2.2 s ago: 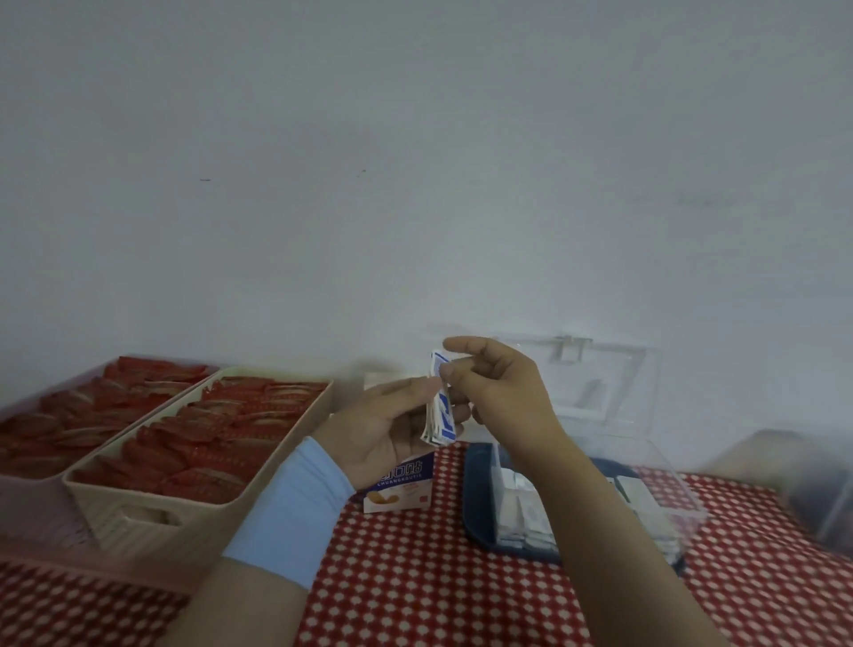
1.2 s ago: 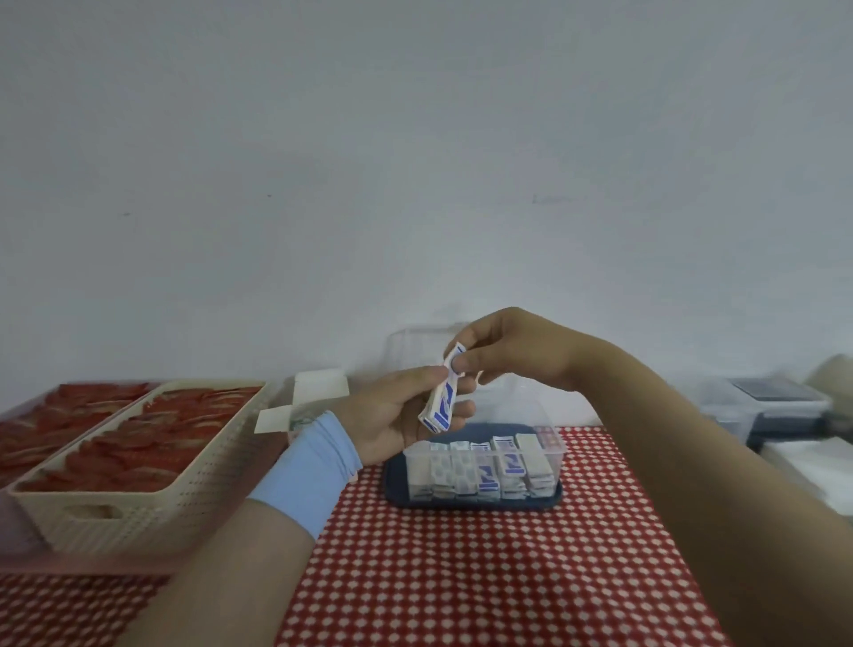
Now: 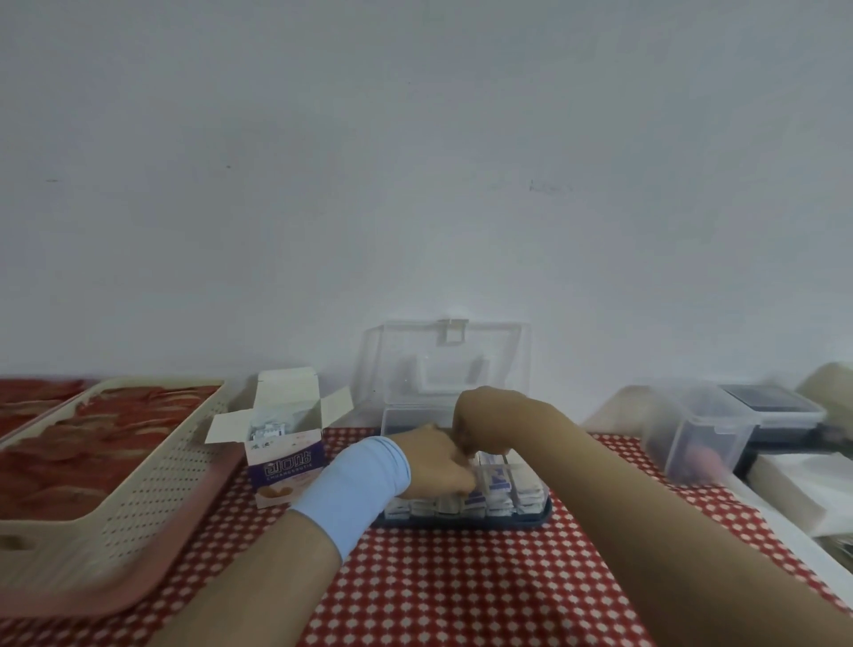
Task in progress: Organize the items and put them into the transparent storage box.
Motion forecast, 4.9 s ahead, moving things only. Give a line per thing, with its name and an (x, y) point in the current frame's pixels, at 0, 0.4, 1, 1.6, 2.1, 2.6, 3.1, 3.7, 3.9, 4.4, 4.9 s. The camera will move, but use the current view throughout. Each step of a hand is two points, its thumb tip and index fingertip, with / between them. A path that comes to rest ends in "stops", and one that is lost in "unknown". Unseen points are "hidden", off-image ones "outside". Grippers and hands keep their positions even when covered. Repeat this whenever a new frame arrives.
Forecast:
small stack of wrapped bandages: hidden hidden hidden hidden hidden hidden hidden (266, 412) (269, 402) (257, 390) (225, 386)
left hand: (475, 479)/(444, 488) (474, 486)/(449, 496) (499, 492)/(481, 452) (492, 497)/(491, 474) (489, 462)/(494, 441) (276, 410)/(292, 410) (253, 409)/(277, 393) (266, 401)/(274, 403) (272, 396)/(270, 398) (256, 378)/(270, 384) (239, 374)/(231, 386)
right hand: (467, 445)/(472, 445) (474, 442)/(470, 450) (492, 430)/(493, 439) (505, 438)/(483, 447) (482, 398)/(462, 404) (335, 391)/(322, 390) (277, 421)/(271, 427) (274, 391)/(273, 393) (277, 380)/(267, 373) (278, 370)/(275, 360) (252, 426)/(250, 427)

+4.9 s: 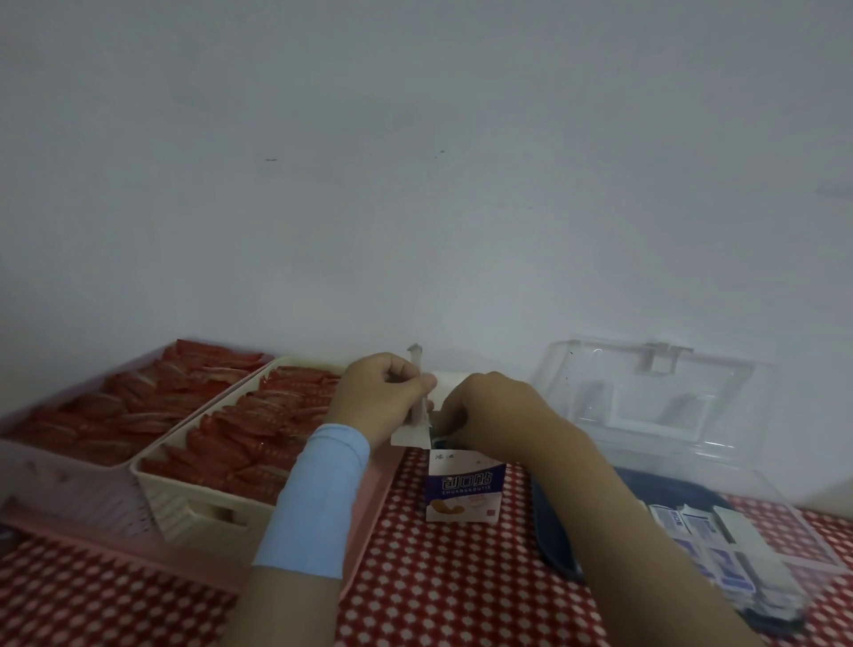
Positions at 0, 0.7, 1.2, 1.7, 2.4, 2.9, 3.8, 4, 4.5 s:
small stack of wrapped bandages: (416, 386) (455, 385) (506, 399) (501, 391) (496, 401) (532, 415) (659, 496) (656, 512) (654, 533)
left hand: (431, 375)/(420, 386) (464, 375)/(464, 383) (502, 378)/(521, 388) (492, 375)/(519, 386) (510, 390)/(517, 386) (528, 414)/(541, 414) (632, 473)/(648, 495) (657, 509)/(648, 518) (668, 550)/(626, 552)
right hand: (434, 432)/(430, 433) (523, 357)/(516, 368) (511, 357)/(502, 346) (472, 441)/(515, 415) (516, 366)/(510, 360) (551, 391)/(540, 391) (657, 480)/(671, 485) (649, 496)/(663, 505) (654, 491)/(645, 494)

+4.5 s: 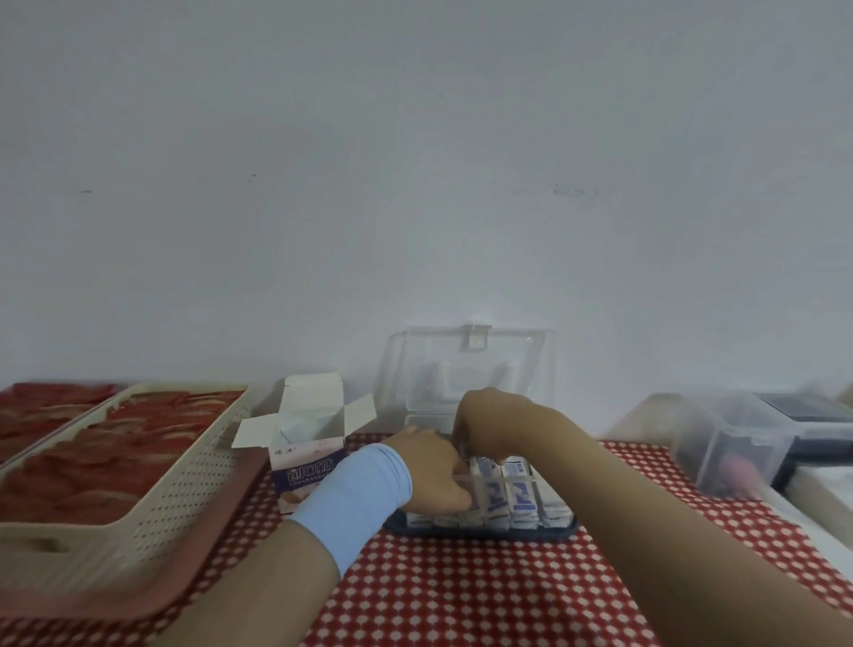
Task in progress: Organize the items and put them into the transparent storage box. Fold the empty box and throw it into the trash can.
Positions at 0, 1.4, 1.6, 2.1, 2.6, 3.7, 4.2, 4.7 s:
purple and white cardboard bandage box: (305, 456) (305, 456) (286, 466) (288, 436) (336, 530) (280, 455) (286, 460) (281, 474)
left hand: (465, 492)/(432, 501) (276, 425)/(293, 399) (308, 474)/(291, 401) (311, 471)/(317, 401) (333, 504)/(388, 431) (290, 472)/(285, 378) (275, 418)/(296, 403) (272, 458)/(300, 408)
right hand: (476, 448)/(471, 452) (308, 435)/(322, 433) (311, 426)/(298, 424) (311, 473)/(282, 455) (427, 486)/(384, 483) (375, 429)/(385, 356) (331, 417)/(349, 391) (326, 438)/(359, 372)

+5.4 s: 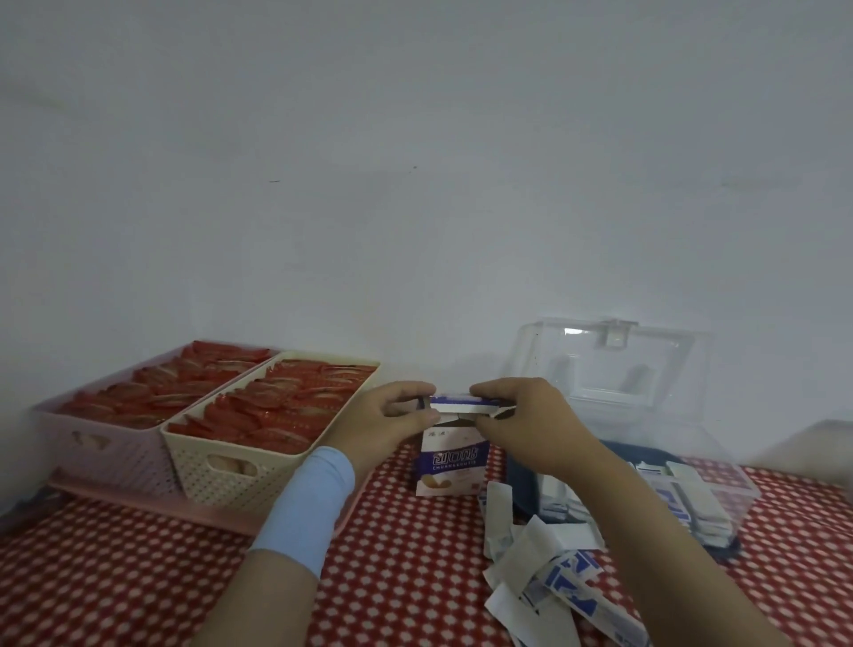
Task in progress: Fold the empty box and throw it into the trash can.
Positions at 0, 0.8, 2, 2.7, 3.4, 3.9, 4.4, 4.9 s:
purple and white cardboard bandage box: (452, 451) (448, 448) (459, 452) (457, 455) (486, 445) stops
bunch of white and blue wrapped bandages: (545, 564) (545, 564) (545, 564) (545, 564) (553, 563) (495, 534) (478, 524) (522, 501)
left hand: (441, 413)/(441, 388) (434, 431)/(431, 418) (449, 412)/(447, 420) (447, 422)/(451, 414) (528, 571)/(515, 539) (478, 521)/(482, 503) (459, 510)/(454, 501) (476, 487)/(453, 506)
right hand: (484, 412)/(471, 383) (471, 420)/(466, 408) (456, 414)/(450, 413) (488, 421)/(473, 422) (597, 581)/(583, 555) (547, 546)/(532, 532) (546, 579)/(519, 560) (536, 525)/(531, 523)

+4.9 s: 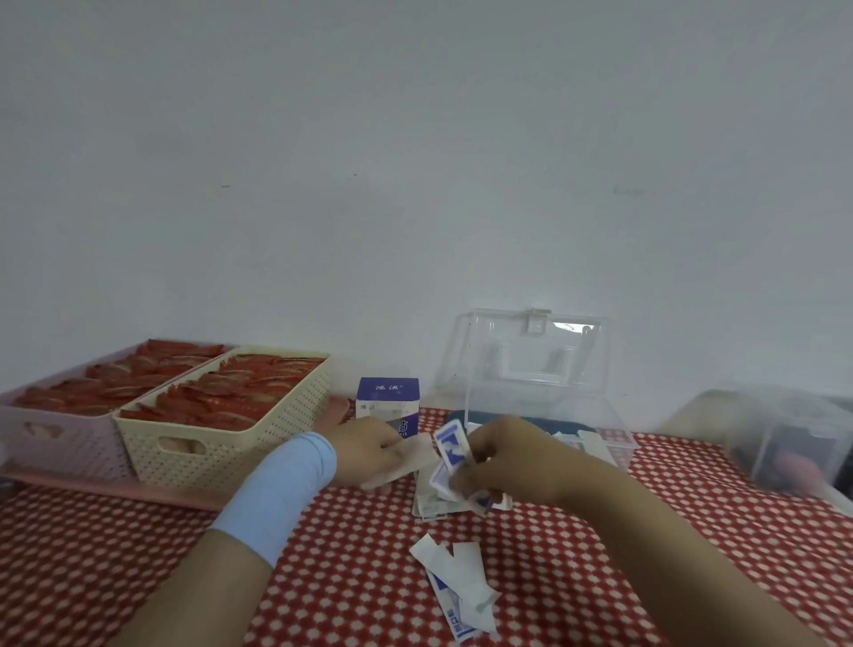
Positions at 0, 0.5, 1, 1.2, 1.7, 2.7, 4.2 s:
bunch of white and blue wrapped bandages: (444, 463) (467, 409) (471, 402) (468, 397) (457, 396) (452, 434) (446, 438)
left hand: (406, 454)/(385, 471) (452, 410)/(463, 406) (448, 395)/(463, 391) (454, 399)/(469, 396) (444, 391)/(474, 386) (468, 420)/(475, 425) (454, 438)/(464, 432)
right hand: (449, 479)/(447, 478) (460, 395)/(469, 392) (466, 390)/(469, 384) (462, 391)/(460, 384) (448, 401)/(435, 385) (459, 405)/(450, 415) (451, 409)/(454, 393)

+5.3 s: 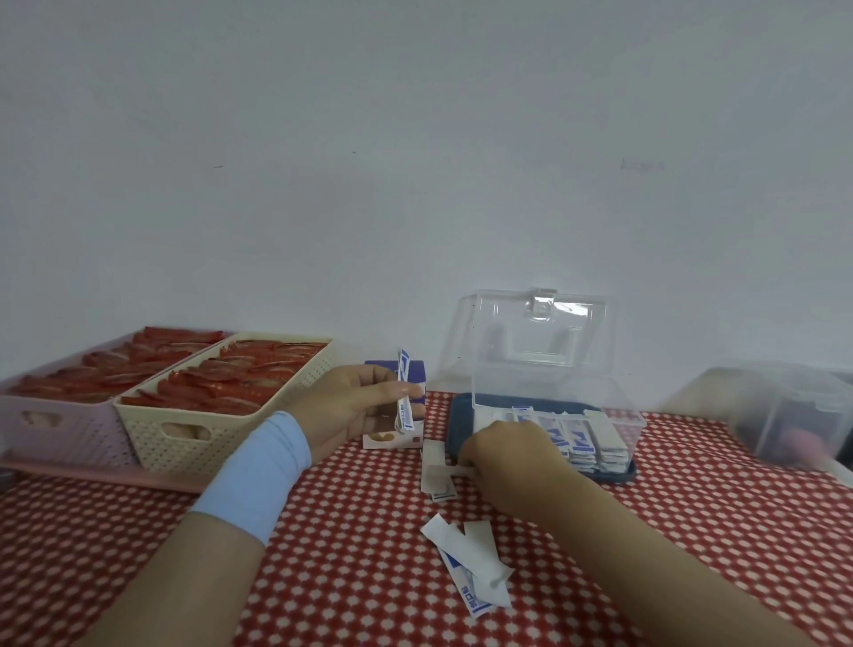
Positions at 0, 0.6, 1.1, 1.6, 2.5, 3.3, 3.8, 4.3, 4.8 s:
bunch of white and blue wrapped bandages: (404, 392) (441, 372) (448, 376) (430, 369) (451, 409) (456, 400) (503, 375) (514, 375) (505, 419)
left hand: (411, 387)/(418, 391) (430, 372)/(450, 372) (434, 379)/(455, 372) (424, 367)/(440, 360) (463, 399)/(477, 387) (471, 392)/(490, 381) (506, 386)/(500, 378) (511, 376)/(498, 382) (502, 402)/(502, 418)
right hand: (476, 460)/(459, 451) (452, 366)/(446, 360) (447, 368)/(464, 343) (426, 414)/(422, 382) (463, 369)/(451, 358) (479, 359)/(460, 345) (520, 351)/(515, 358) (517, 348)/(524, 352) (505, 403)/(515, 407)

